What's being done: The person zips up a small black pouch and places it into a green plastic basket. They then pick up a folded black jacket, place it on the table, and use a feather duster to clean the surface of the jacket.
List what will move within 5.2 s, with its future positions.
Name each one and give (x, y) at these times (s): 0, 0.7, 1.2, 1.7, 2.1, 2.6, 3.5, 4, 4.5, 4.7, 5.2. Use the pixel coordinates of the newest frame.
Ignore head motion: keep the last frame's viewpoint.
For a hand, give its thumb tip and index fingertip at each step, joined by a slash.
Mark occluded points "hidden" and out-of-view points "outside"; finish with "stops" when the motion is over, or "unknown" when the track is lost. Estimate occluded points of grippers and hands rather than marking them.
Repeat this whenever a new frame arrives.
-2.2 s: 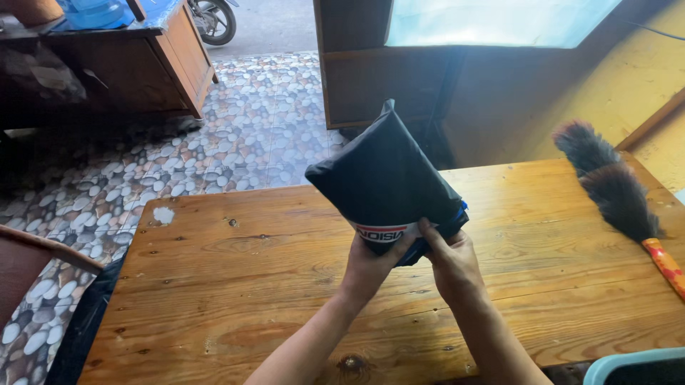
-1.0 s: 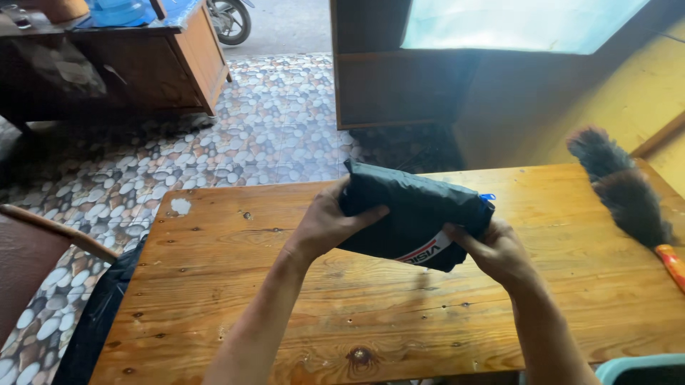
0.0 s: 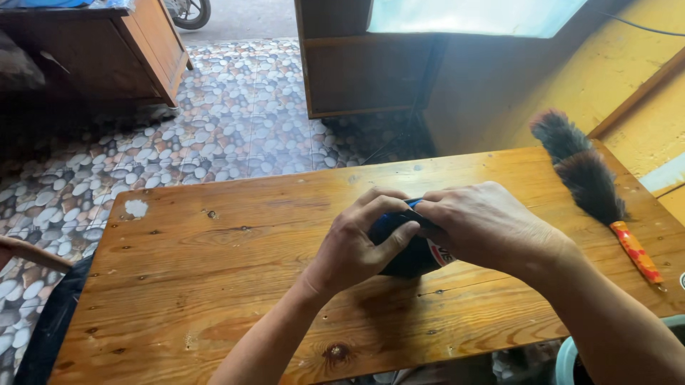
black zippered pouch with VISION logo: (410, 244) (412, 245) (412, 248) (413, 251) (413, 248) (412, 244) (413, 252) (415, 252) (421, 253) (420, 253) (427, 248)
left hand: (416, 228)/(412, 211) (392, 226)/(386, 233) (391, 222)/(383, 233) (395, 227)/(400, 221) (415, 254)/(390, 224) (406, 238)/(394, 225) (409, 243)/(395, 235) (409, 243)/(399, 222) (421, 249)/(411, 238) (420, 245)/(407, 241) (417, 242)/(406, 240)
right hand: (430, 232)/(429, 226) (434, 235)/(428, 211) (429, 227)/(422, 225) (425, 231)/(420, 233) (426, 232)/(421, 233) (433, 255)/(436, 220) (427, 256)/(445, 242) (429, 254)/(439, 246) (431, 255)/(439, 246) (433, 257)/(442, 246) (458, 254)/(465, 226)

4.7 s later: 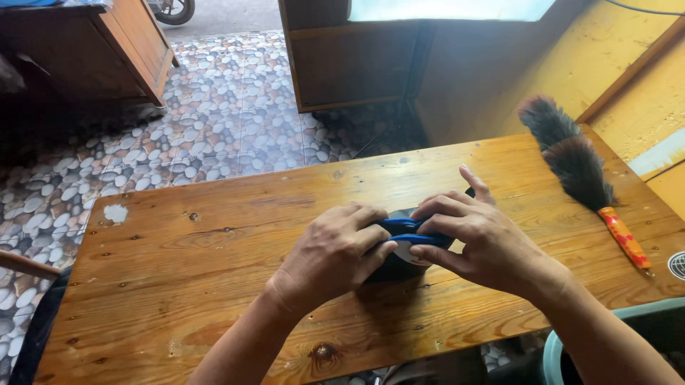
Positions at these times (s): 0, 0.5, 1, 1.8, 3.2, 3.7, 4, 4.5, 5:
black zippered pouch with VISION logo: (398, 251) (405, 246) (407, 247) (401, 251) (383, 252) (379, 251) stops
left hand: (397, 244)/(385, 240) (394, 240)/(384, 238) (397, 243)/(384, 242) (395, 245)/(381, 242) (378, 233)/(364, 232) (369, 238)/(362, 219) (368, 236)/(361, 218) (363, 234)/(362, 218) (366, 241)/(356, 226)
right hand: (412, 254)/(422, 243) (439, 250)/(445, 221) (427, 245)/(445, 234) (413, 242)/(414, 235) (387, 240)/(379, 221) (390, 238)/(386, 229) (377, 237)/(376, 226) (382, 229)/(382, 221) (381, 233)/(381, 222)

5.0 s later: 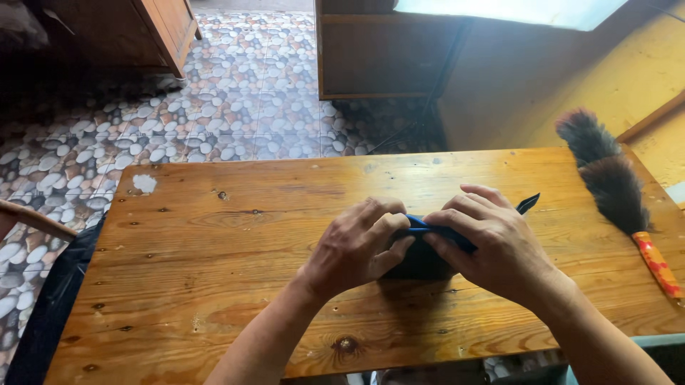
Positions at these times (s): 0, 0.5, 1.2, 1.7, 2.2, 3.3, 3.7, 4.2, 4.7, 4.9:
black zippered pouch with VISION logo: (421, 250) (418, 247) (414, 248) (409, 251) (404, 259) (457, 237) (457, 234) (420, 246) (430, 238) (451, 239)
left hand: (412, 241)/(405, 225) (410, 233)/(405, 226) (403, 234)/(404, 204) (410, 236)/(408, 222) (405, 237)/(398, 236) (403, 230)/(404, 223) (404, 230)/(400, 222) (409, 226)/(408, 212) (414, 235)/(416, 210) (451, 242)/(450, 211)
right hand: (427, 235)/(427, 223) (421, 237)/(417, 212) (424, 231)/(422, 224) (398, 241)/(401, 221) (384, 253)/(386, 252) (386, 230)/(393, 211) (391, 236)/(399, 217) (447, 227)/(452, 215) (460, 245)/(456, 223) (462, 241)/(458, 220)

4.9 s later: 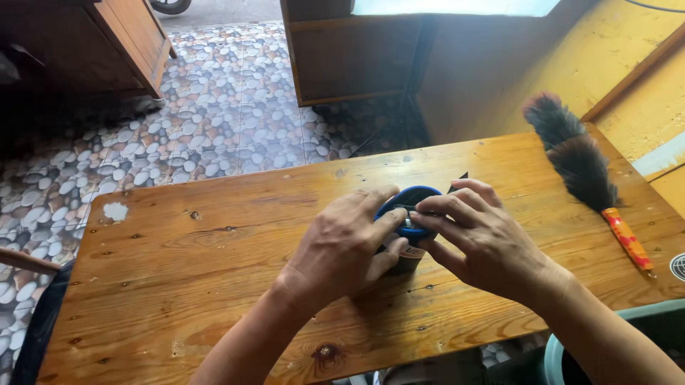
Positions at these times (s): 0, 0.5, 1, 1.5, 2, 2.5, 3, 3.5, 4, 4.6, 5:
black zippered pouch with VISION logo: (407, 237) (413, 240) (412, 238) (415, 241) (422, 237) (421, 237) (424, 239) (422, 244) (421, 236) (423, 238) (411, 240)
left hand: (406, 241)/(403, 210) (415, 238)/(405, 228) (414, 238)/(398, 234) (413, 242)/(394, 244) (422, 249)/(424, 223) (426, 241)/(411, 240) (430, 241)/(413, 237) (426, 244)/(417, 233) (424, 248)/(413, 229) (420, 237)/(408, 234) (411, 243)/(407, 221)
right hand: (418, 239)/(412, 218) (423, 244)/(416, 217) (429, 243)/(428, 226) (429, 243)/(437, 236) (428, 242)/(440, 235) (436, 244)/(436, 230) (433, 240)/(440, 233) (435, 238)/(439, 234) (437, 235)/(441, 231) (428, 242)/(424, 194) (428, 236)/(426, 227)

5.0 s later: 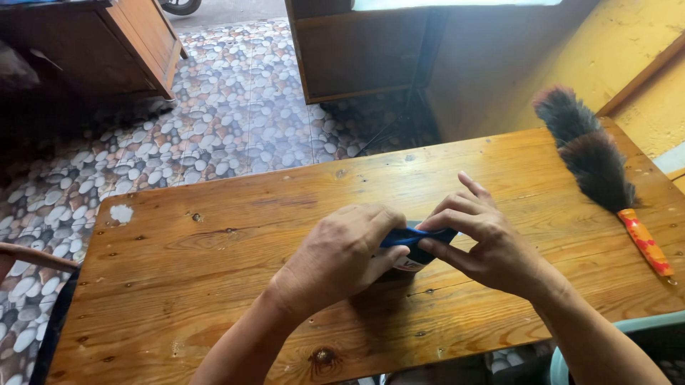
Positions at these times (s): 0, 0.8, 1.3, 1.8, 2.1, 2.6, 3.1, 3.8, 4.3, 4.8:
black zippered pouch with VISION logo: (405, 248) (393, 252) (389, 254) (385, 252) (389, 252) (391, 252) (405, 252) (409, 247) stops
left hand: (404, 252)/(400, 229) (392, 241)/(392, 222) (379, 243)/(401, 239) (355, 241)/(367, 242) (355, 237)/(363, 240) (358, 233)/(369, 230) (402, 224)/(409, 223) (401, 221)/(411, 217) (416, 214)/(428, 218) (418, 211)/(431, 213)
right hand: (422, 244)/(421, 235) (406, 243)/(403, 233) (407, 246)/(405, 234) (406, 246)/(403, 233) (406, 246)/(403, 232) (406, 245)/(404, 232) (411, 237)/(414, 227) (425, 243)/(430, 226) (433, 241)/(437, 229) (427, 233)/(443, 222)

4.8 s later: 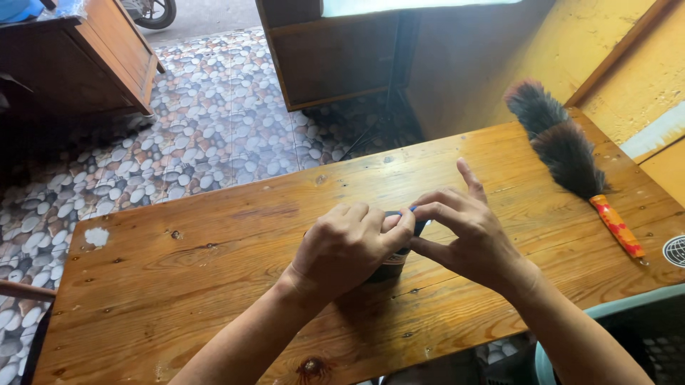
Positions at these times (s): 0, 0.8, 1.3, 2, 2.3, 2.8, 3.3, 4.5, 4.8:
black zippered pouch with VISION logo: (387, 250) (388, 258) (371, 227) (339, 183) (318, 198) (322, 208) (320, 208) (323, 212) (327, 214)
feather duster with orange handle: (573, 165) (573, 165) (573, 165) (573, 165) (573, 165) (573, 165) hidden (592, 162) (567, 158)
left hand: (389, 214)/(402, 215) (403, 212)/(415, 211) (353, 229)/(323, 181) (284, 174)/(257, 174) (279, 186)/(286, 191) (293, 187)/(290, 199) (275, 188)/(285, 195) (270, 183)/(293, 195) (275, 185)/(295, 196)
right hand: (402, 235)/(416, 223) (403, 240)/(405, 205) (412, 206)/(414, 187) (358, 162)/(370, 169) (336, 170)/(344, 169) (344, 180)/(351, 192) (352, 172)/(346, 176) (613, 197)/(627, 207) (595, 206)/(603, 206)

